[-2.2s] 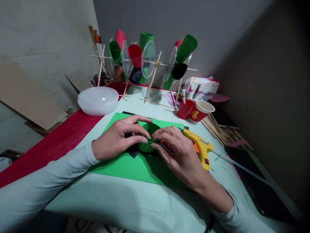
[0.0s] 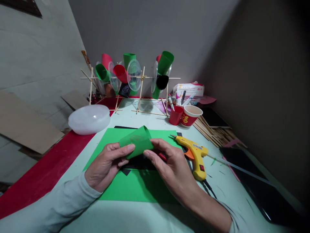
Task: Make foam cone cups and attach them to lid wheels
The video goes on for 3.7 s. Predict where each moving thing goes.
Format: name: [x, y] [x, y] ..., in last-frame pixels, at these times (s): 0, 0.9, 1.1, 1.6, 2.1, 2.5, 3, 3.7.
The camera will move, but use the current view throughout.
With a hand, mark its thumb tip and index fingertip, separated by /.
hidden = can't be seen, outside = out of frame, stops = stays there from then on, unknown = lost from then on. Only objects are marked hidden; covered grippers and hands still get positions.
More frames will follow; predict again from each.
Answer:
green foam cone cup: [136, 142] [120, 130] [115, 126] [118, 128] [120, 131] [120, 131] [122, 131] [128, 139]
yellow hot glue gun: [195, 152] [195, 152] [195, 152] [195, 152] [195, 152] [195, 152] [190, 151] [208, 147]
left hand: [139, 148]/[126, 153] [123, 131]/[109, 143] [120, 128]/[112, 137] [121, 131]/[119, 132] [123, 135]/[117, 134] [123, 132]/[117, 139] [123, 135]/[118, 145] [130, 146]/[128, 137]
right hand: [145, 151]/[145, 147] [169, 132]/[171, 147] [167, 133]/[172, 153] [161, 165]/[155, 172] [175, 174]/[173, 184] [209, 155]/[206, 162] [191, 157]/[201, 167] [217, 157]/[209, 156]

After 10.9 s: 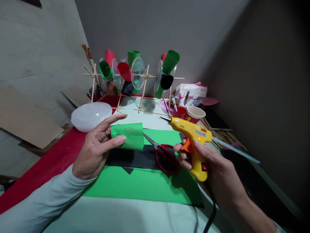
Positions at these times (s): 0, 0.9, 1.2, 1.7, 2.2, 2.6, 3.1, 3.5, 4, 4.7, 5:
green foam cone cup: [128, 136] [134, 146] [139, 147] [137, 149] [138, 152] [141, 150] [152, 139] [153, 139] [147, 142] [132, 132] [119, 125]
yellow hot glue gun: [195, 138] [175, 135] [175, 136] [169, 139] [168, 139] [172, 137] [184, 131] [184, 131] [179, 132] [185, 129] [183, 144]
left hand: [129, 136]/[124, 114] [135, 146]/[129, 118] [138, 147]/[129, 120] [142, 149]/[131, 120] [139, 147]/[133, 122] [135, 140]/[132, 122] [117, 124]/[110, 116] [128, 133]/[130, 136] [129, 135]/[126, 141] [127, 135]/[124, 140] [121, 134]/[113, 135]
right hand: [193, 139]/[178, 146] [149, 147]/[155, 145] [152, 147]/[158, 146] [147, 152]/[152, 146] [149, 151]/[156, 150] [153, 148]/[162, 150] [162, 141]/[172, 144] [163, 141]/[175, 145] [160, 143]/[172, 149] [168, 135]/[168, 136] [174, 140]/[171, 154]

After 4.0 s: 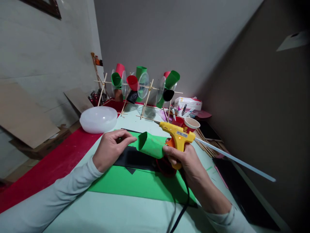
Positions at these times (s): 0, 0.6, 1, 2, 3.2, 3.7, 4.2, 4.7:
green foam cone cup: [152, 145] [138, 136] [127, 128] [123, 125] [156, 146] [157, 146] [155, 147] [153, 146]
yellow hot glue gun: [179, 137] [184, 135] [181, 148] [188, 156] stops
left hand: [137, 137]/[133, 143] [133, 138]/[130, 142] [130, 136]/[122, 137] [132, 135]/[134, 134] [147, 155]/[145, 155] [145, 149]/[144, 148] [149, 149]/[145, 141] [146, 147]/[151, 142]
right hand: [163, 146]/[172, 152] [170, 140]/[169, 141] [174, 146]/[171, 157] [187, 149]/[186, 165] [152, 149]/[154, 140] [154, 146]/[155, 142] [149, 149]/[151, 140] [153, 149]/[152, 136]

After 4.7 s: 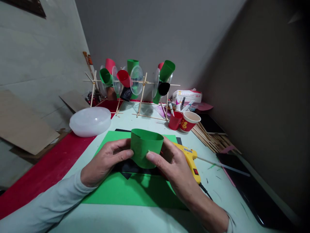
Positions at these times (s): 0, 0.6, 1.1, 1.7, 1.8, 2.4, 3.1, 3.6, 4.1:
green foam cone cup: [146, 148] [148, 148] [136, 150] stops
left hand: [138, 151]/[144, 143] [144, 160]/[142, 137] [128, 135]/[134, 132] [100, 120]/[102, 121] [109, 123]/[108, 125] [136, 168]/[130, 183] [140, 173]/[133, 192] [145, 174]/[141, 196] [138, 178]/[137, 198]
right hand: [145, 152]/[144, 136] [142, 152]/[152, 142] [140, 163]/[148, 137] [168, 139]/[166, 141] [162, 141]/[160, 145] [144, 174]/[138, 178] [146, 180]/[138, 181] [149, 176]/[146, 187] [147, 178]/[143, 185]

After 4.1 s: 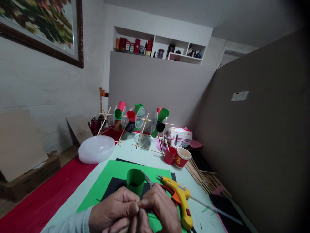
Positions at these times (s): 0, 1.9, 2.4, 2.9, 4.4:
green foam cone cup: [135, 182] [135, 182] [135, 182] [135, 182] [135, 191]
left hand: [139, 202]/[134, 227] [120, 162]/[121, 164] [119, 159]/[110, 170] [121, 160]/[121, 159] [135, 180]/[137, 163]

